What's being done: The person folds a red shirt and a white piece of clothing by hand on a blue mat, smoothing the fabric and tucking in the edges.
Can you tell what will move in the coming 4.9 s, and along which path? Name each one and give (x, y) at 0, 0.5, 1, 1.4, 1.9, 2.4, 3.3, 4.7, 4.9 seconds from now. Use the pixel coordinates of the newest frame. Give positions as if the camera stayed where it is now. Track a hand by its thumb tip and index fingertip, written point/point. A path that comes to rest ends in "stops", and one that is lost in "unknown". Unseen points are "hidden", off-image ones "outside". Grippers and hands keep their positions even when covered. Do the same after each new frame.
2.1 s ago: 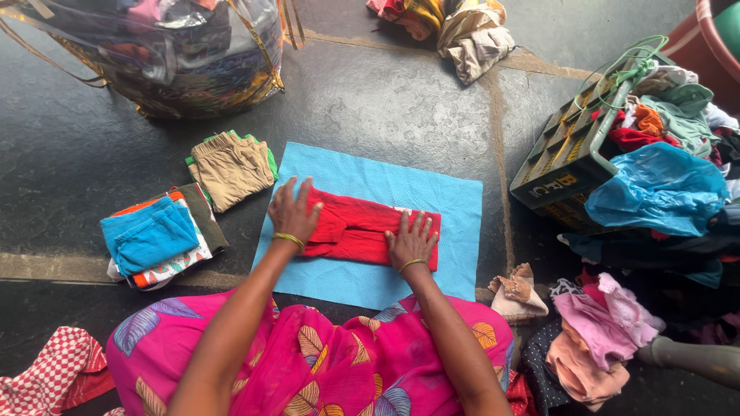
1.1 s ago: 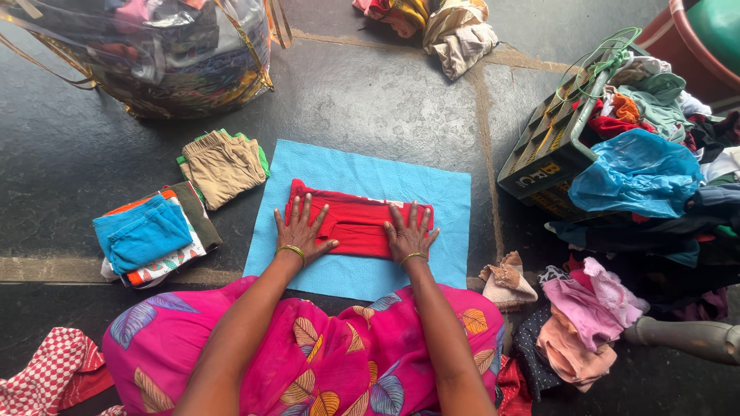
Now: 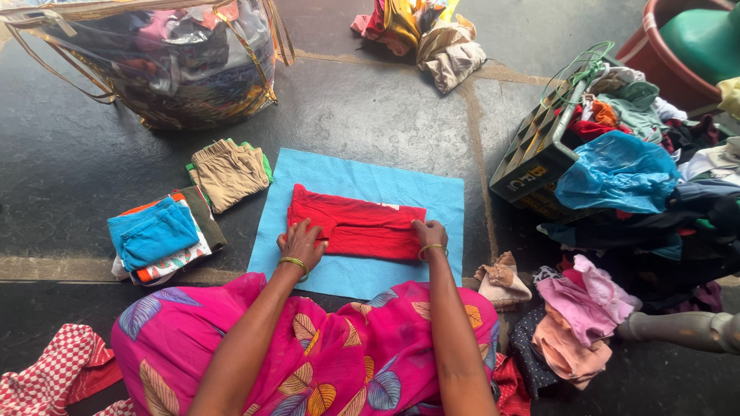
red shirt with white lettering: (358, 226) (351, 229) (330, 222) (325, 227) (329, 228) (356, 210) (361, 228) (360, 240) (358, 238)
left hand: (326, 245)/(320, 228) (298, 230)/(276, 217) (305, 228)/(311, 232) (302, 213)/(298, 228) (308, 222)/(308, 227) (347, 237)/(351, 216) (334, 243)/(325, 227) (358, 230)/(362, 214) (351, 227)/(353, 214)
right hand: (413, 222)/(423, 226) (401, 220)/(429, 208) (304, 215)/(323, 202) (346, 209)/(347, 201) (354, 226)/(362, 219) (387, 213)/(357, 219) (394, 232)/(392, 236) (405, 223)/(397, 205) (393, 226)/(376, 220)

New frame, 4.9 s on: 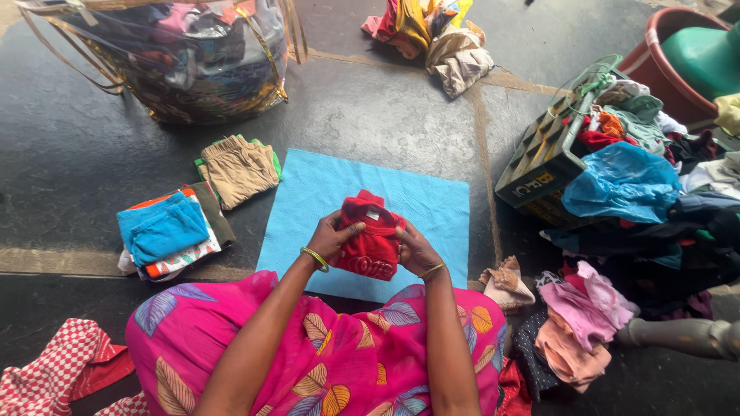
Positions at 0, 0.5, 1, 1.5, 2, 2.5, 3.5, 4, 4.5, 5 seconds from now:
left hand: (363, 225)/(365, 213) (345, 236)/(332, 213) (366, 276)/(378, 257) (358, 237)/(357, 231) (343, 223)/(334, 213) (341, 222)/(340, 220) (345, 223)/(342, 224) (339, 217)/(336, 210) (379, 272)/(384, 255) (371, 259)/(377, 249)
right hand: (404, 226)/(386, 220) (396, 233)/(406, 220) (392, 206)/(395, 209) (376, 221)/(390, 215) (395, 211)/(397, 210) (356, 225)/(354, 222) (363, 212)/(367, 210) (409, 209)/(410, 204) (394, 219)/(400, 221) (405, 208)/(410, 209)

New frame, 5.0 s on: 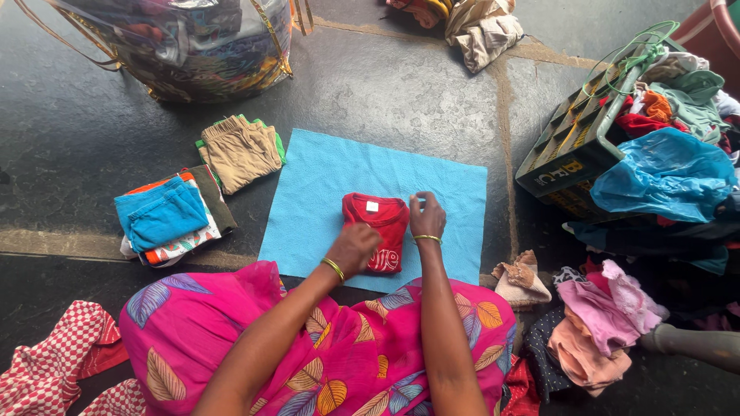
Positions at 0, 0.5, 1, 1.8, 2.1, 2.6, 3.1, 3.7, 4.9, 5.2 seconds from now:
left hand: (375, 251)/(381, 241) (355, 237)/(343, 236) (348, 236)/(334, 237) (353, 188)/(351, 183) (352, 188)/(342, 181) (365, 239)/(363, 227) (359, 237)/(350, 207) (360, 235)/(349, 208) (350, 231)/(336, 229) (353, 227)/(351, 232)
right hand: (411, 198)/(418, 198) (362, 225)/(365, 217) (375, 211)/(375, 209) (410, 195)/(414, 194) (404, 199)/(413, 196) (375, 231)/(389, 212) (366, 226)/(392, 207) (374, 221)/(400, 203) (392, 229)/(398, 245) (386, 227)/(386, 225)

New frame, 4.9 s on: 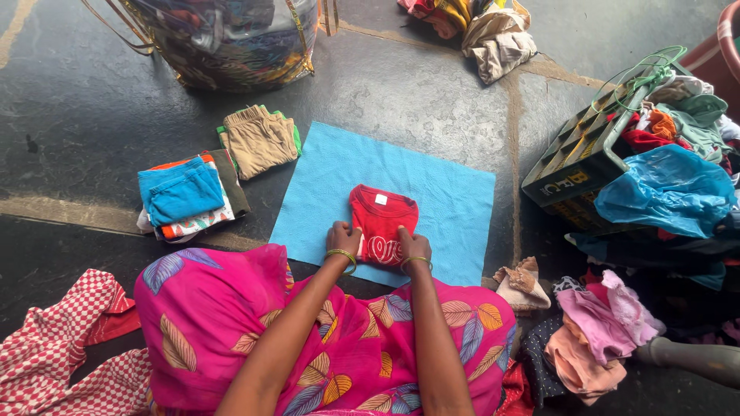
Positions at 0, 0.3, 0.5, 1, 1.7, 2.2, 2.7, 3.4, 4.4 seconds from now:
red shirt with white lettering: (382, 225) (382, 216) (370, 208) (246, 168) (199, 194) (198, 197) (190, 188) (204, 176) (204, 176)
left hand: (360, 227)/(346, 224) (363, 223)/(360, 228) (346, 216)/(341, 215) (201, 192)/(197, 187) (167, 224)/(164, 220) (166, 226)/(165, 222) (151, 215)/(139, 214) (377, 283)/(370, 268) (374, 291)/(367, 285)
right hand: (401, 228)/(405, 245) (397, 225)/(397, 223) (373, 225)/(369, 218) (242, 189)/(241, 176) (212, 212)/(209, 205) (217, 216)/(217, 211) (274, 227)/(272, 220) (361, 281)/(365, 269) (396, 279)/(395, 273)

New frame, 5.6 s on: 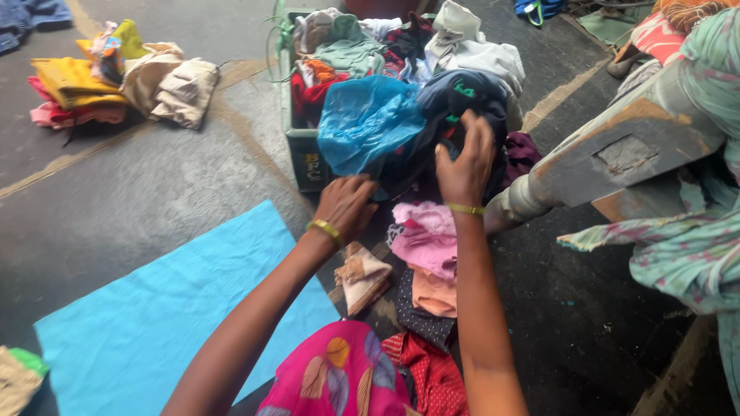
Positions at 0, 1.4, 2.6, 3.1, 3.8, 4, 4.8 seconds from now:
white patterned garment: (476, 55) (476, 55) (396, 145) (323, 271) (150, 245) (196, 281) (171, 360)
blue-gray pants: (453, 102) (381, 177) (291, 221) (220, 286) (1, 309) outside outside
small beige cloth: (362, 277) (362, 277) (362, 277) (362, 277) (362, 277) (354, 283) (316, 310)
left hand: (373, 208)/(375, 186) (379, 232)/(375, 235) (315, 231)/(309, 221) (273, 282)/(272, 266) (65, 292)/(37, 303) (114, 321)/(71, 325) (131, 371)/(131, 361)
right hand: (439, 148)/(466, 115) (368, 260)/(373, 238) (372, 206)/(381, 188) (292, 311)/(294, 291) (229, 219)/(229, 180) (243, 240)/(242, 212) (315, 284)/(309, 276)

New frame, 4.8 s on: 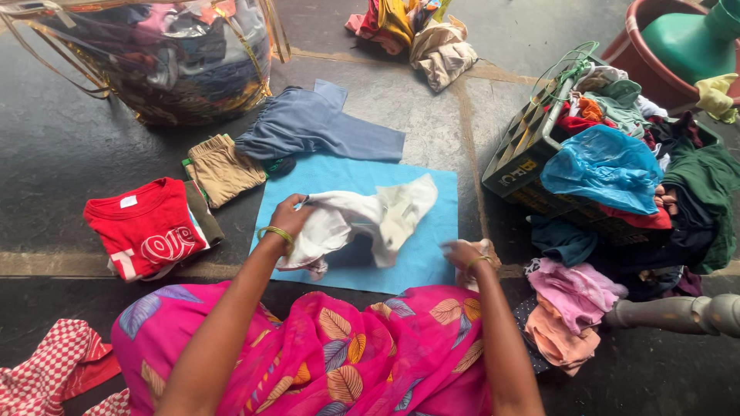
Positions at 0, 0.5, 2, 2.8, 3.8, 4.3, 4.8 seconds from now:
white patterned garment: (358, 220) (350, 218) (352, 244) (333, 193) (375, 229) (342, 212) (344, 211)
small beige cloth: (480, 260) (507, 270) stops
left hand: (315, 209)/(314, 203) (316, 204)/(319, 199) (386, 184)/(391, 176) (311, 139)/(309, 125) (343, 167)/(334, 161) (305, 233)/(287, 213) (335, 258)/(297, 220)
right hand: (443, 249)/(438, 242) (385, 238)/(403, 224) (449, 208)/(455, 166) (423, 230)/(424, 224) (444, 193)/(450, 176) (383, 243)/(391, 225) (388, 233)/(389, 234)

